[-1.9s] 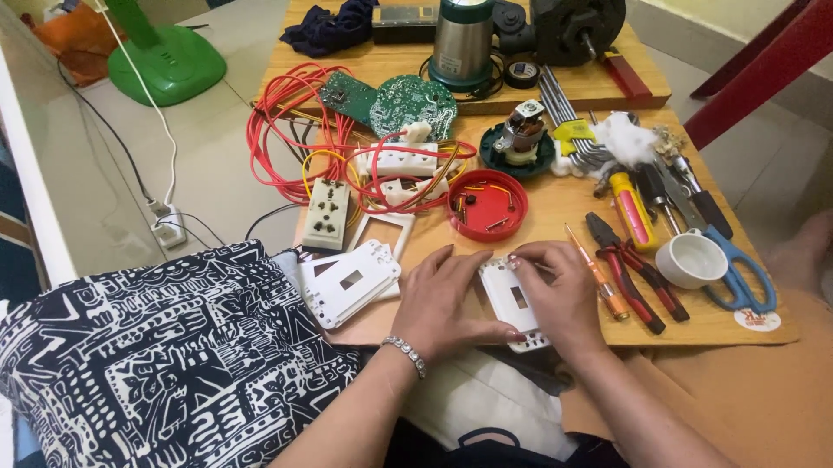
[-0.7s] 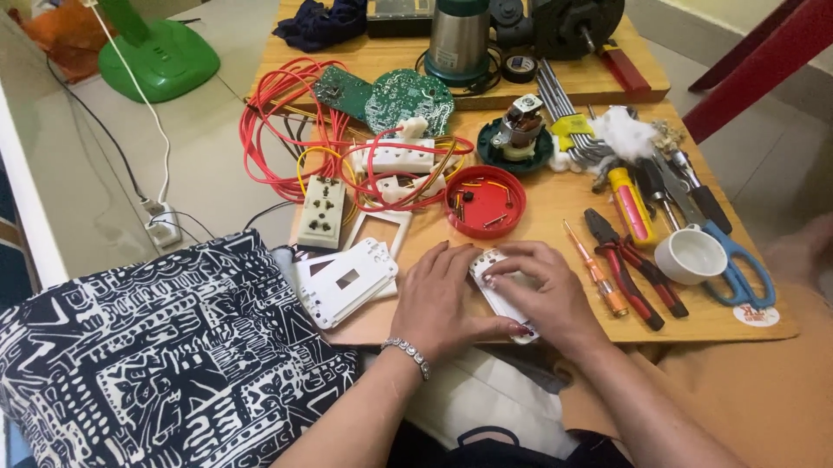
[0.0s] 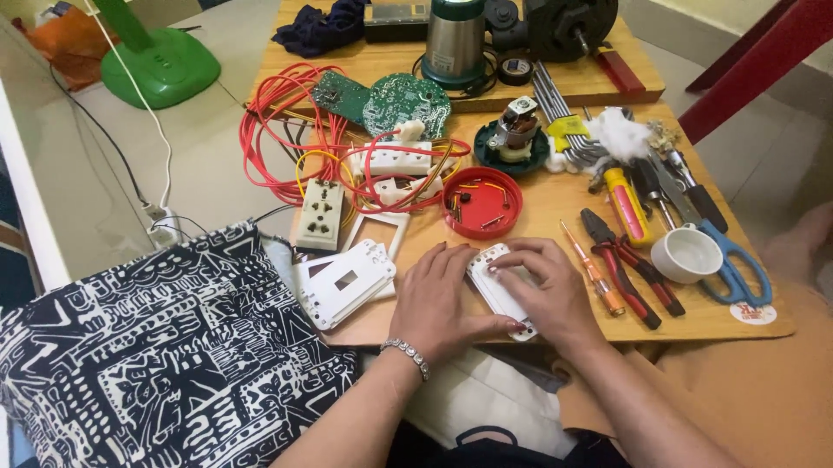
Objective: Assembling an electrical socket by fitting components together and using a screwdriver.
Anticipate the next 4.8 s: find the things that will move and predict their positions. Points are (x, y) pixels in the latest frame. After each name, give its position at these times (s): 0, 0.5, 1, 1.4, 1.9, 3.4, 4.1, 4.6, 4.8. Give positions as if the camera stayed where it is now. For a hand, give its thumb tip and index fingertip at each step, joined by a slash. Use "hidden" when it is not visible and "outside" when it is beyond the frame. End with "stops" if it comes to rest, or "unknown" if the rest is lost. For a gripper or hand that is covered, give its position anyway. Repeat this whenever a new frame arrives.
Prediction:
white plastic socket faceplate: (502, 291) (501, 297) (498, 295) (491, 281) (496, 279) stops
small cotton wad: (495, 270) (489, 277) (481, 281) (491, 274) (499, 264) (486, 274) (490, 274) (493, 268) (497, 269)
left hand: (522, 327)/(475, 253) (522, 333)/(479, 250) (522, 329)/(477, 259) (512, 312)/(461, 248) (510, 306)/(464, 242) (499, 298)/(459, 239) (502, 302)/(464, 243) (508, 307)/(469, 244) (507, 308)/(467, 244)

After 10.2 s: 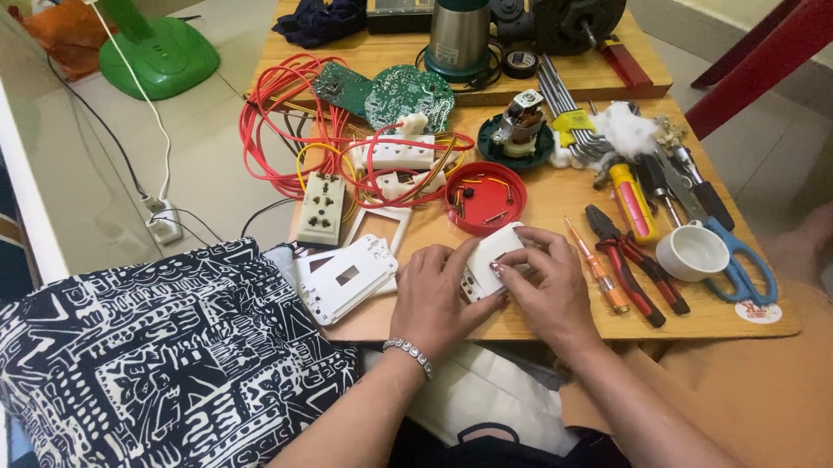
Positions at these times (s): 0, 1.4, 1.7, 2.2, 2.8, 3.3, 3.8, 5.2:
small cotton wad: (496, 268) (520, 252) (514, 256) (518, 255) (518, 255) (517, 253) (514, 256) (501, 253)
right hand: (501, 273)/(500, 269) (522, 254)/(526, 255) (521, 255)/(523, 254) (528, 256)/(530, 255) (530, 256)/(523, 247) (535, 258)/(521, 251) (524, 259)/(518, 250) (511, 258)/(505, 251)

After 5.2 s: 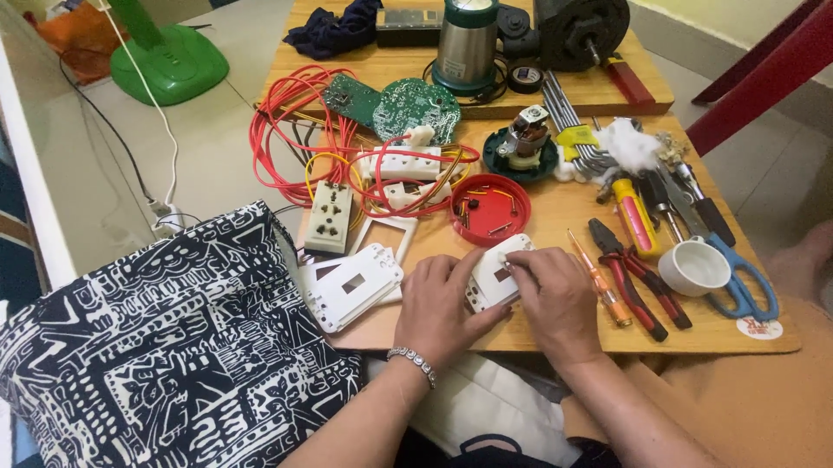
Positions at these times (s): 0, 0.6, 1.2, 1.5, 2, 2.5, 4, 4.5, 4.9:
small cotton wad: (505, 261) (498, 262) (484, 262) (504, 255) (502, 255) (502, 252) (517, 240) (518, 236) (526, 247)
right hand: (515, 266)/(509, 259) (506, 273)/(496, 261) (492, 273)/(485, 261) (512, 263)/(508, 255) (513, 265)/(510, 257) (507, 265)/(507, 257) (516, 274)/(517, 247) (517, 261)/(519, 247) (526, 266)/(526, 255)

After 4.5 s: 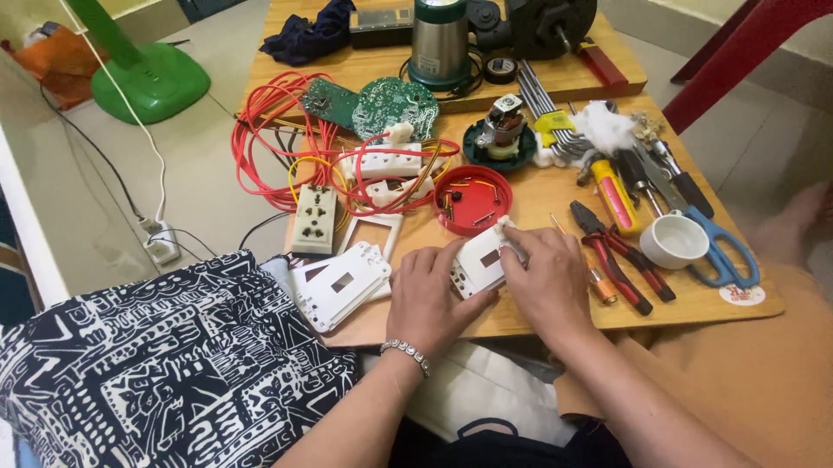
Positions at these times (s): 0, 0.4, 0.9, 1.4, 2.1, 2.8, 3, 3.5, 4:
white plastic socket faceplate: (488, 259) (489, 257) (491, 258) (499, 255) (509, 234) (498, 249) stops
small cotton wad: (502, 226) (511, 236) (510, 251) (503, 255) (498, 255) (480, 268) (492, 256) (478, 254) (515, 234)
left hand: (493, 296)/(462, 242) (493, 294)/(462, 242) (492, 293)/(461, 241) (468, 275)/(464, 239) (476, 279)/(464, 233) (480, 284)/(455, 232) (483, 287)/(456, 233) (474, 289)/(458, 233) (481, 289)/(457, 233)
right hand: (503, 251)/(504, 236) (511, 255)/(511, 244) (514, 298)/(511, 261) (493, 317)/(508, 263) (477, 324)/(500, 261) (479, 321)/(483, 261) (481, 317)/(497, 259) (475, 305)/(479, 256) (490, 286)/(510, 240)

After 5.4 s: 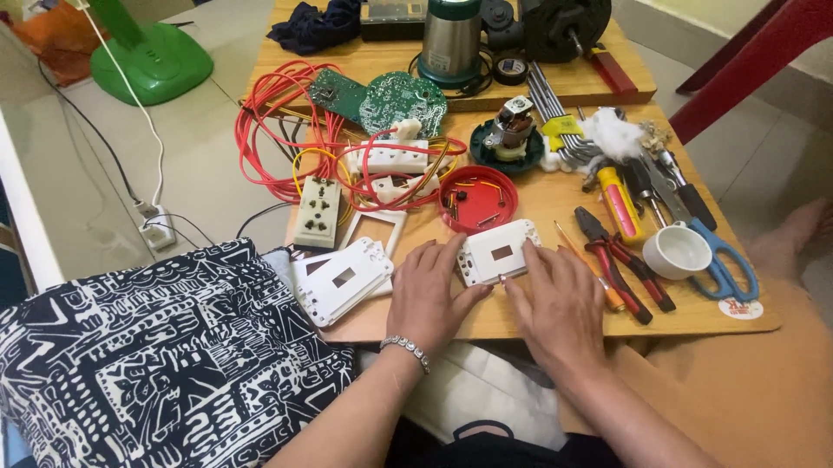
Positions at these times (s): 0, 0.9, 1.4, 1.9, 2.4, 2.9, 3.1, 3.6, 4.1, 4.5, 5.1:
small cotton wad: (528, 239) (522, 252) (517, 247) (517, 246) (490, 269) (513, 263) (499, 266) (502, 264) stops
right hand: (511, 282)/(526, 243) (525, 260)/(525, 255) (522, 253)/(518, 248) (523, 251)/(519, 248) (492, 274)/(490, 271) (519, 272)/(518, 266) (503, 275)/(503, 270) (509, 274)/(507, 268) stops

